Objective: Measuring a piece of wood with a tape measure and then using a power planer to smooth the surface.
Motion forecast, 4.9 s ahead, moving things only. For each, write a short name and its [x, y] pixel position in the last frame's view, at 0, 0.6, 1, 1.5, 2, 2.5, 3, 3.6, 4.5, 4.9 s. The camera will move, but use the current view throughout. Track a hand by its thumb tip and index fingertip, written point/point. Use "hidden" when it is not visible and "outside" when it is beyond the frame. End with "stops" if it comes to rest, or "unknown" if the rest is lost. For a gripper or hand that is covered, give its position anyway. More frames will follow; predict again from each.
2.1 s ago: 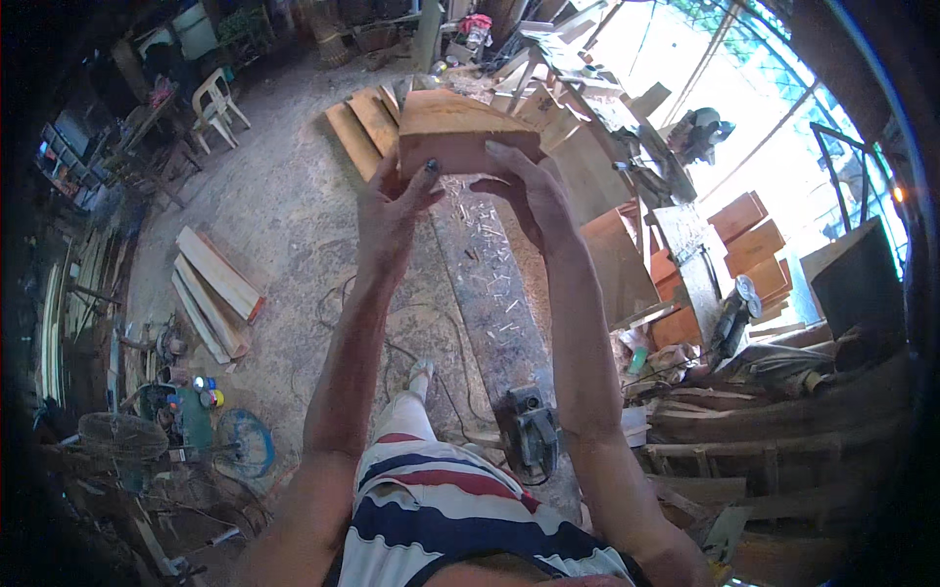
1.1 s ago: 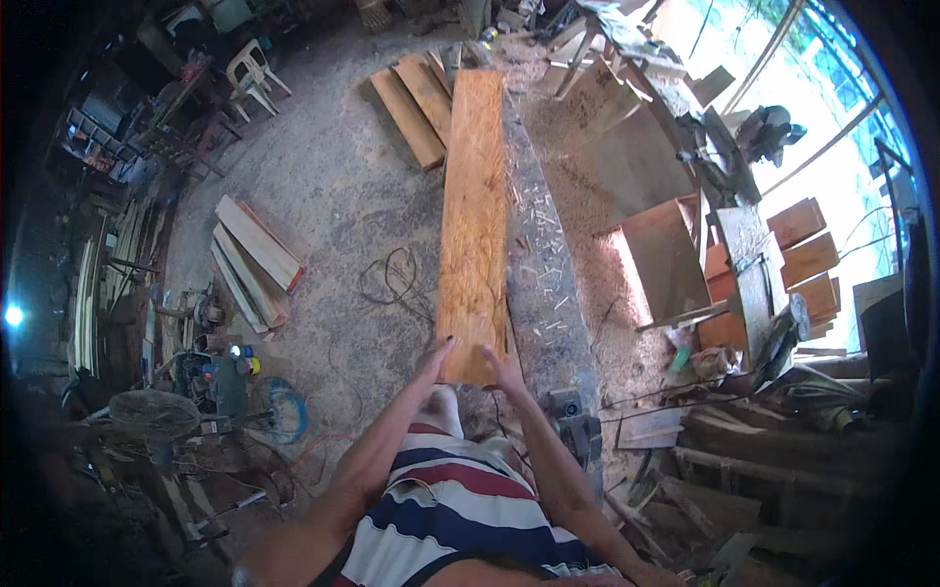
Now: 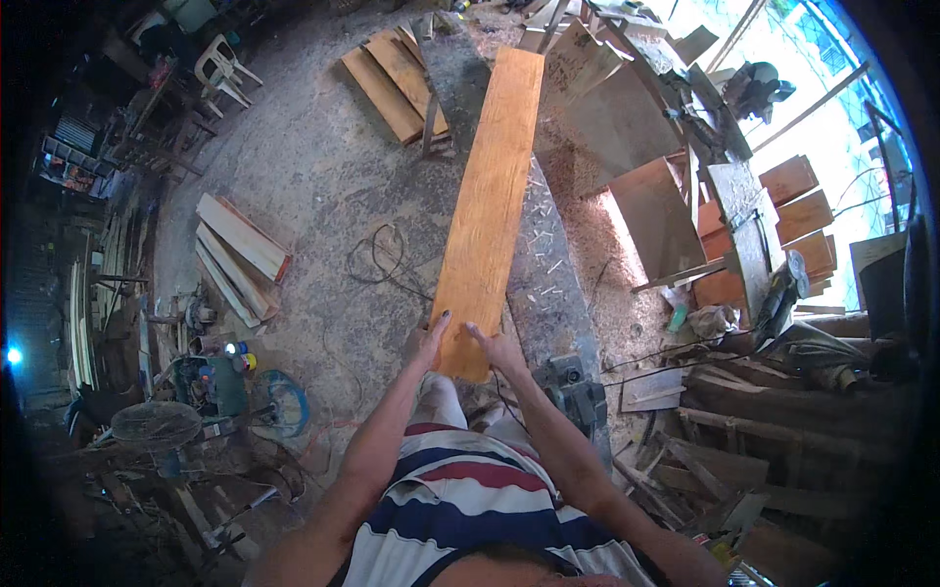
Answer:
long orange-brown wooden plank: [491, 205] [475, 221] [485, 166] [496, 181] [500, 163] stops
gray-green electric hand planer: [573, 393] [573, 393] [573, 393] [573, 393] [571, 397] [557, 359] [486, 204] [459, 119] [470, 137] [442, 66]
black power cord: [385, 261] [385, 261] [385, 261] [385, 261] [507, 411] [507, 416] [415, 336] [393, 272] [393, 283] [395, 236]
left hand: [445, 315]/[448, 319] [465, 357]/[461, 367] [491, 269]/[494, 288] [507, 286]/[499, 283] [499, 419]/[490, 411] [487, 425]/[481, 419] [366, 350]/[362, 354] [346, 311]/[348, 333] [366, 325]/[363, 309] [355, 261]/[357, 284]
right hand: [470, 336]/[482, 335] [503, 387]/[517, 390] [542, 296]/[552, 308] [560, 311]/[573, 303] [567, 415]/[586, 387] [548, 355]/[559, 337] [481, 203]/[492, 189] [448, 112]/[460, 104] [459, 149]/[470, 135] [431, 64]/[440, 59]

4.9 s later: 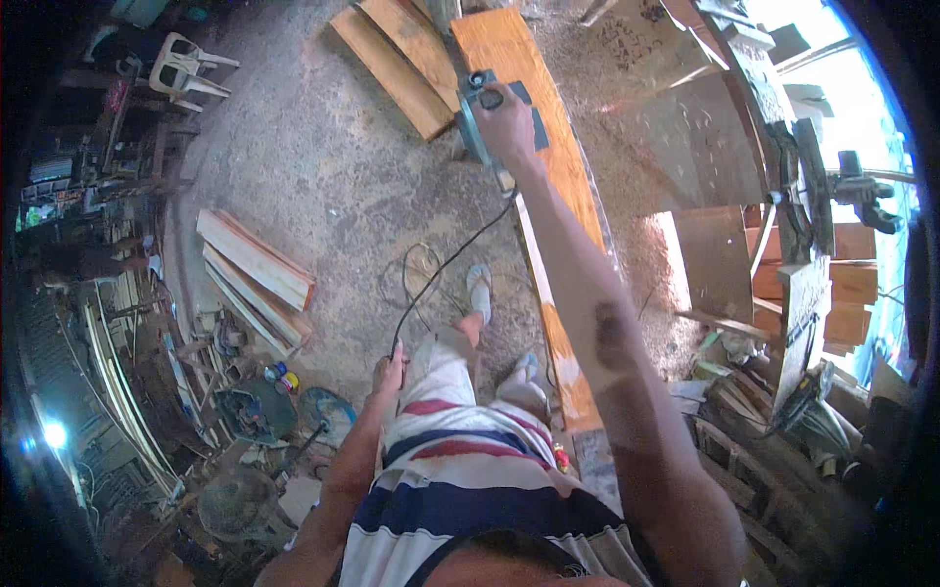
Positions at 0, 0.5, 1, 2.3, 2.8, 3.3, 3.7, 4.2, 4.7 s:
gray-green electric hand planer: [496, 117] [524, 210] [586, 414] [478, 48] [584, 431] [550, 316] [485, 139] [459, 32] [582, 370]
black power cord: [433, 279] [397, 314] [443, 336] [405, 218] [444, 349] [444, 299] [448, 279] [407, 210] [407, 337]
left hand: [401, 346]/[404, 359] [376, 352]/[387, 365] [405, 371]/[406, 358] [359, 320]/[371, 333] [406, 360]/[397, 365] [405, 355]/[412, 366] [406, 354]/[415, 361] [370, 285]/[391, 302] [389, 358]/[392, 366]
right hand: [475, 102]/[487, 86] [506, 186]/[516, 165] [557, 394]/[570, 373] [453, 33]/[466, 21] [569, 421]/[579, 403] [541, 272]/[550, 248] [505, 118]/[514, 102] [456, 9]/[468, 2] [553, 358]/[565, 336]

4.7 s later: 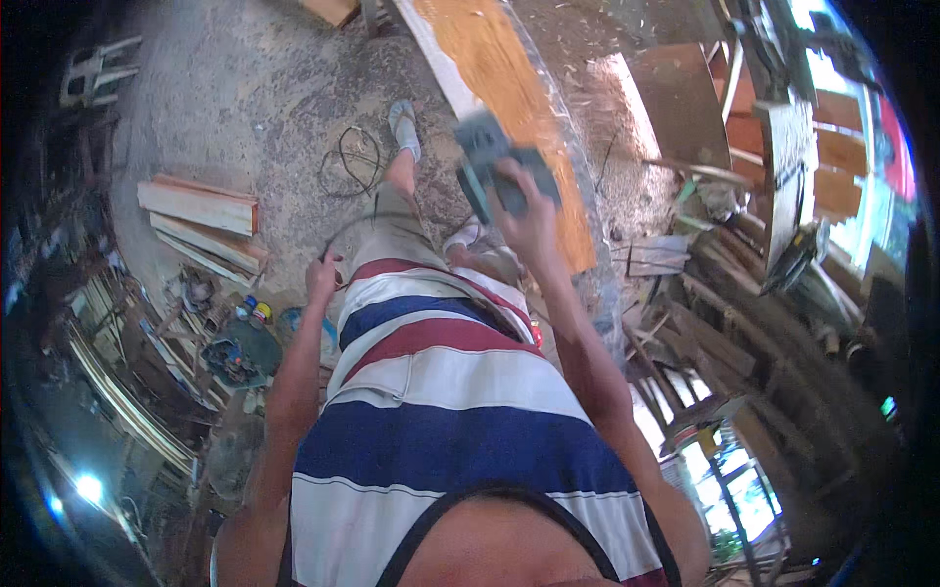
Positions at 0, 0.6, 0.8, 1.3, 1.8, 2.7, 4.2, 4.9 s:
gray-green electric hand planer: [502, 172] [490, 144] [451, 55] outside outside [564, 198] outside [482, 133]
black power cord: [352, 223] [378, 177] [356, 162] [363, 134] [326, 145] [472, 214] [425, 140] [329, 121]
left hand: [331, 246]/[338, 256] [329, 228]/[341, 239] [315, 234]/[336, 244] [312, 223]/[336, 237] [293, 213]/[299, 221] [560, 210]/[554, 190] [385, 200]/[380, 201] [307, 242]/[331, 256]
right hand: [491, 193]/[500, 165] [471, 161]/[482, 133] [424, 61]/[437, 37] outside outside [505, 186]/[509, 178] outside outside

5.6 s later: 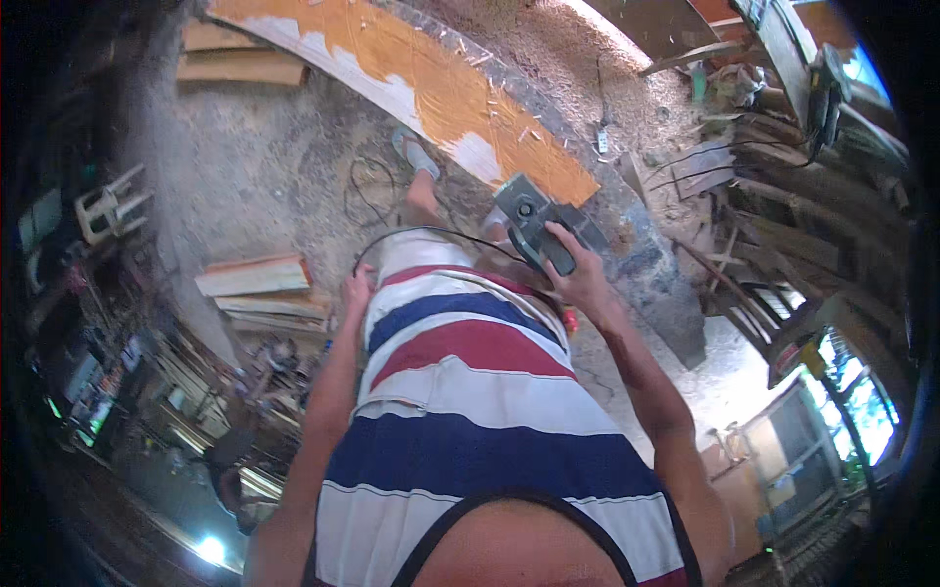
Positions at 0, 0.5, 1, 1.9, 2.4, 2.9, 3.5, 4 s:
gray-green electric hand planer: [543, 230] [424, 120] [302, 43] [268, 12] [477, 130] [467, 131] [470, 132] [493, 159]
black power cord: [419, 229] [367, 205] [338, 181] [318, 202] [383, 202] [383, 202] [383, 202] [478, 216]
left hand: [364, 265]/[371, 270] [341, 266]/[361, 277] [347, 257]/[344, 251] [326, 265]/[340, 271] [435, 125]/[421, 78] [436, 136]/[420, 127] [454, 132]/[434, 122] [451, 205]/[441, 185]
right hand: [545, 262]/[549, 224] [400, 146]/[406, 105] [279, 60]/[288, 33] [240, 22]/[253, 3] [431, 166]/[430, 155] [413, 165]/[412, 160] [420, 168]/[416, 160] [491, 168]/[496, 133]

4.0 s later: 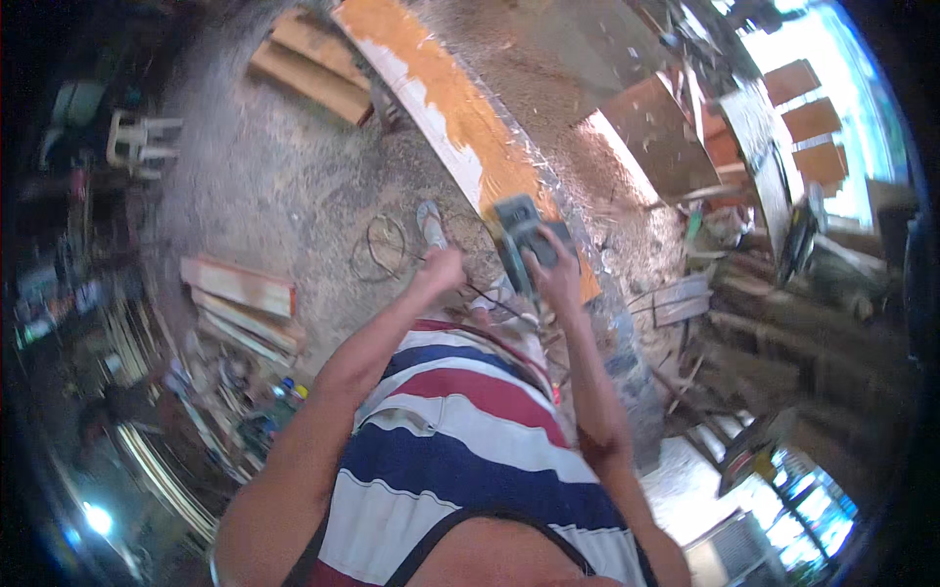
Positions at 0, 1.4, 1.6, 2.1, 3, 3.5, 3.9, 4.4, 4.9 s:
gray-green electric hand planer: [529, 247] [560, 325] [562, 332] [499, 212] [356, 27] [383, 71] [338, 13] [376, 57] [380, 53]
black power cord: [488, 298] [428, 324] [425, 314] [428, 266] [359, 179] [337, 233] [338, 156] [337, 229] [331, 177]
left hand: [466, 281]/[461, 262] [381, 305]/[376, 308] [382, 292]/[378, 293] [376, 304]/[376, 305] [327, 254]/[351, 267] [317, 258]/[336, 272] [308, 230]/[330, 245] [317, 250]/[331, 267] [299, 240]/[318, 249]
right hand: [525, 254]/[537, 226] [556, 346]/[565, 316] [558, 359]/[568, 329] [491, 230]/[499, 201] [339, 21]/[354, 9] [373, 68]/[382, 53] [324, 9]/[335, 2] [374, 60]/[381, 46] [355, 30]/[366, 21]

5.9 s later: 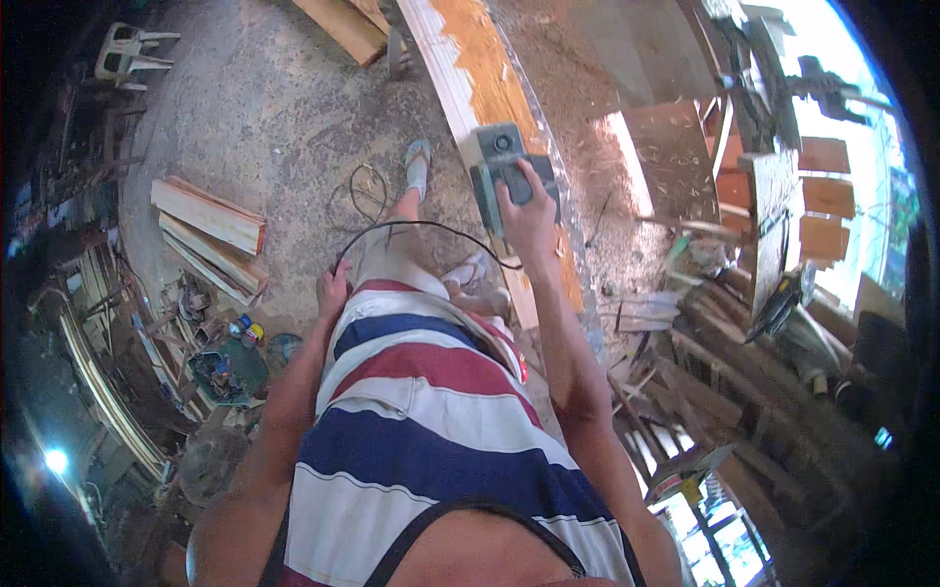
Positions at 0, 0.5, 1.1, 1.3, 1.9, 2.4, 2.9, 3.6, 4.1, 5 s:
gray-green electric hand planer: [510, 179] outside [546, 325] [551, 344] [515, 178] [545, 250] [567, 294] [512, 86] [571, 331] [499, 63]
black power cord: [404, 223] [375, 150] [424, 285] [412, 287] [394, 230] [365, 220] [437, 267] [405, 231] [451, 300] [422, 221]
left hand: [345, 265]/[347, 270] [315, 252]/[329, 258] [365, 253]/[361, 245] [370, 259]/[366, 253] [335, 259]/[341, 269] [335, 239]/[341, 249] [378, 257]/[378, 255] [330, 260]/[340, 271] [383, 268]/[383, 264] [337, 261]/[350, 274]
right hand: [502, 185]/[518, 162] outside [540, 341]/[558, 316] [544, 365]/[563, 343] [490, 179]/[510, 157] [528, 263]/[547, 233] [561, 316]/[575, 290] [499, 70]/[511, 55] [568, 347]/[583, 323] [494, 50]/[506, 36]

